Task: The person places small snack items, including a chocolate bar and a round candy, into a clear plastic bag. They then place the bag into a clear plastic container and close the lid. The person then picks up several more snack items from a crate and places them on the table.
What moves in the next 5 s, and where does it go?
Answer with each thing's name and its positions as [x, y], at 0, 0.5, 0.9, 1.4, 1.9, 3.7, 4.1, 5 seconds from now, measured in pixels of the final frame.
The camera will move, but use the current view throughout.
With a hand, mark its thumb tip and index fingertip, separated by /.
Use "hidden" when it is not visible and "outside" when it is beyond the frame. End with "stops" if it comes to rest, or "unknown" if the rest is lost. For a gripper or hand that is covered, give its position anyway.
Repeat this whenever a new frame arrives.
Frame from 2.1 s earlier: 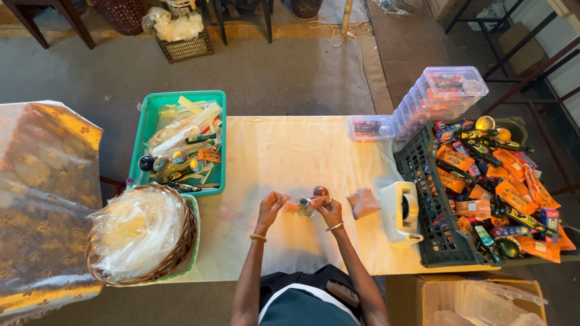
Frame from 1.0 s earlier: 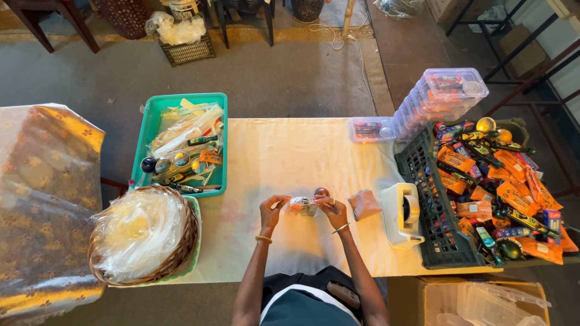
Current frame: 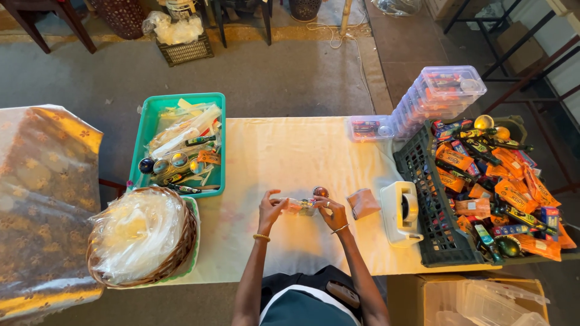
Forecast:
clear plastic bag of packets: [299, 206] [302, 202] [292, 194] [270, 174] [152, 202] stops
clear plastic container with hinged lid: hidden hidden hidden hidden hidden [371, 217] [285, 208] [236, 224]
left hand: [288, 197]/[280, 194] [287, 203]/[286, 196] [283, 203]/[281, 201] [277, 208]/[278, 208] [259, 211]/[258, 202] [195, 272]/[174, 274] [251, 252]/[227, 236] [217, 232]/[223, 228]
right hand: [319, 205]/[316, 203] [315, 207]/[319, 204] [315, 215]/[314, 204] [309, 209]/[307, 204] [312, 210]/[309, 201] [407, 218]/[403, 216] [294, 200]/[297, 195] [278, 232]/[279, 240]

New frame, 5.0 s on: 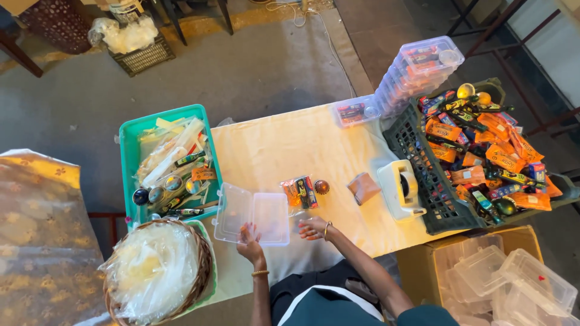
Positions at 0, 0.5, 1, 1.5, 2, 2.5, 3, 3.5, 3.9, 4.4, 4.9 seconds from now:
clear plastic bag of packets: [299, 194] [311, 192] [323, 195] [336, 176] [294, 200] [287, 204] [288, 203] [287, 207] stops
clear plastic container with hinged lid: [258, 217] [267, 218] [273, 204] [289, 188] [293, 196] stops
left hand: [243, 227]/[246, 223] [252, 225]/[255, 223] [266, 214]/[259, 209] [287, 210]/[269, 198] [275, 213]/[271, 201] [275, 209]/[275, 197] [276, 217]/[279, 201] [276, 217]/[279, 200] [283, 221]/[278, 198] [280, 217]/[278, 199] [276, 212]/[278, 198]
right hand: [298, 220]/[299, 228] [310, 205]/[309, 211] [330, 201]/[329, 204] [337, 188]/[340, 187] [314, 199]/[313, 200] [303, 205]/[303, 207] [303, 207]/[303, 193] [302, 216]/[292, 197] [301, 211]/[292, 197] [308, 217]/[293, 198] [304, 208]/[292, 196]

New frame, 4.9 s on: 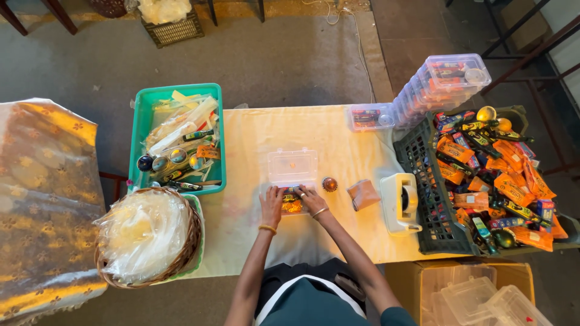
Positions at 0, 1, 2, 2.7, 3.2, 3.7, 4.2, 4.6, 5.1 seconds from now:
clear plastic bag of packets: [290, 200] [286, 195] [286, 195] [286, 195] [286, 195] [286, 195] [282, 190] [281, 190] [284, 186]
round brown and gold candy: [329, 184] [331, 191] [314, 201] [310, 198] [305, 198] stops
left hand: [277, 201]/[280, 187] [274, 206]/[268, 190] [302, 207]/[302, 190] [305, 214]/[315, 202] [304, 221]/[313, 211] [273, 201]/[263, 195] [272, 201]/[265, 197] [258, 201]/[264, 202] [277, 205]/[268, 202]
right hand: [306, 200]/[295, 188] [325, 197]/[331, 188] [314, 201]/[317, 194] [320, 169]/[319, 163] [311, 187]/[313, 181] [310, 196]/[315, 190] [310, 200]/[314, 196] [315, 193]/[313, 196] [312, 195]/[313, 195]

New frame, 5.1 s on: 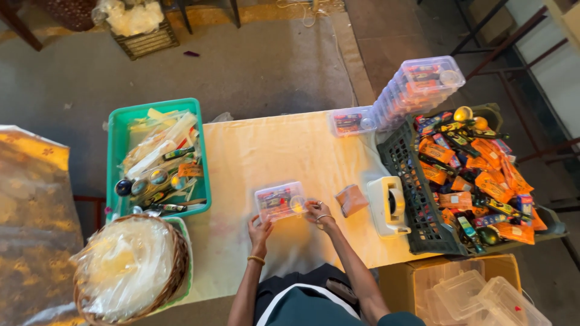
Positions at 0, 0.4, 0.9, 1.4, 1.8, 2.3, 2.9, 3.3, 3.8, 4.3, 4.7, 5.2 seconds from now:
clear plastic bag of packets: [275, 202] [294, 185] [427, 64] [440, 63] [437, 61] hidden hidden hidden hidden hidden hidden hidden
round brown and gold candy: [298, 205] [310, 178] [454, 58] [467, 69] [464, 65] hidden hidden hidden hidden hidden hidden hidden
clear plastic container with hinged lid: [281, 202] [297, 184] [439, 55] [448, 56] [447, 52] [452, 52] stops
left hand: [270, 217]/[260, 215] [281, 218]/[279, 211] stops
right hand: [304, 204]/[306, 204] [302, 190]/[304, 191] [435, 80]/[442, 85] [448, 73]/[447, 78] [441, 73]/[453, 81] [447, 93]/[462, 97] [427, 151]/[434, 134] [427, 159]/[442, 147] [440, 151]/[455, 137] [431, 166]/[440, 151] [439, 156]/[451, 145] [428, 153]/[436, 144]

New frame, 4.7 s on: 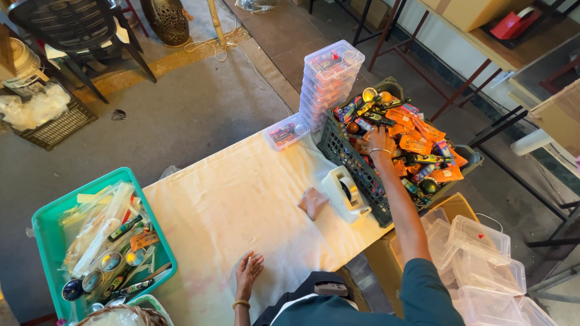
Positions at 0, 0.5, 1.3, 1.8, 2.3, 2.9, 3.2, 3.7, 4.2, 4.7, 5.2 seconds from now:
blue and red slim pack: hidden hidden [277, 234] [277, 234] [277, 234] [277, 234] [277, 234] [277, 234] [268, 217] [274, 207] [286, 213]
orange snack packet: hidden hidden [282, 247] [282, 247] [282, 247] [282, 247] [282, 247] [278, 247] [286, 235] [292, 230] [298, 232]
black and yellow wrapped bar: hidden hidden [275, 253] [275, 253] [273, 254] [273, 254] [270, 254] [266, 253] [274, 235] [262, 241] [260, 239]
round dark green candy: [429, 187] [429, 187] [429, 187] hidden hidden [426, 194] [436, 185] [300, 214] [291, 221] [307, 209] [307, 209]
folded pinkish-brown cloth: [313, 203] [313, 203] [313, 203] [313, 203] [313, 203] [313, 203] [313, 203] [313, 203] [313, 203] [285, 214] [243, 249]
left hand: [250, 257]/[253, 250] [251, 259]/[254, 252] [250, 262]/[252, 255] [251, 263]/[252, 257] [286, 260]/[267, 253] [281, 258]/[264, 254] [280, 258]/[262, 255] [275, 256]/[259, 254] [284, 238]/[273, 238] [255, 243]/[259, 239] [248, 250]/[251, 244]
right hand: [369, 145]/[374, 132] [360, 145]/[363, 135] [286, 213]/[295, 192] [420, 188]/[431, 182] [414, 191]/[432, 183] [413, 197]/[431, 184] [418, 184]/[438, 174] [299, 215]/[300, 206] [297, 217]/[305, 201] [279, 212]/[280, 198] [254, 252]/[241, 252]

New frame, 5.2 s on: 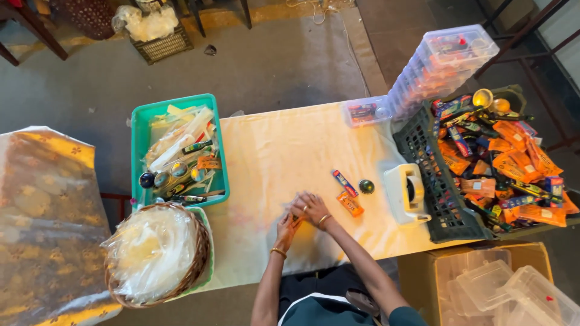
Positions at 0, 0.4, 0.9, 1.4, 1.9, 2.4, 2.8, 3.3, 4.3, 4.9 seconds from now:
black and yellow wrapped bar: [305, 206] [304, 204] [304, 202] [301, 205] [302, 204] [295, 201] [283, 198] [292, 193] [304, 184] hidden
folded pinkish-brown cloth: [298, 203] [277, 213] [280, 210] [276, 215] [279, 216] [297, 222] [284, 236] [290, 235] [272, 240] [273, 234]
left hand: [290, 211]/[295, 207] [287, 214]/[291, 209] [284, 213]/[289, 210] [281, 209]/[287, 210] [282, 208]/[287, 209] [286, 196]/[288, 192] [281, 191]/[276, 184] [286, 193]/[290, 192] [292, 199]/[297, 197] [275, 196]/[277, 192]
right hand: [297, 214]/[286, 209] [293, 230]/[288, 211] [290, 223]/[280, 213] [285, 219]/[280, 210] [287, 223]/[285, 209] [307, 187]/[307, 192] [293, 197]/[299, 195] [306, 189]/[305, 193] [290, 203]/[287, 192] [282, 211]/[279, 199]

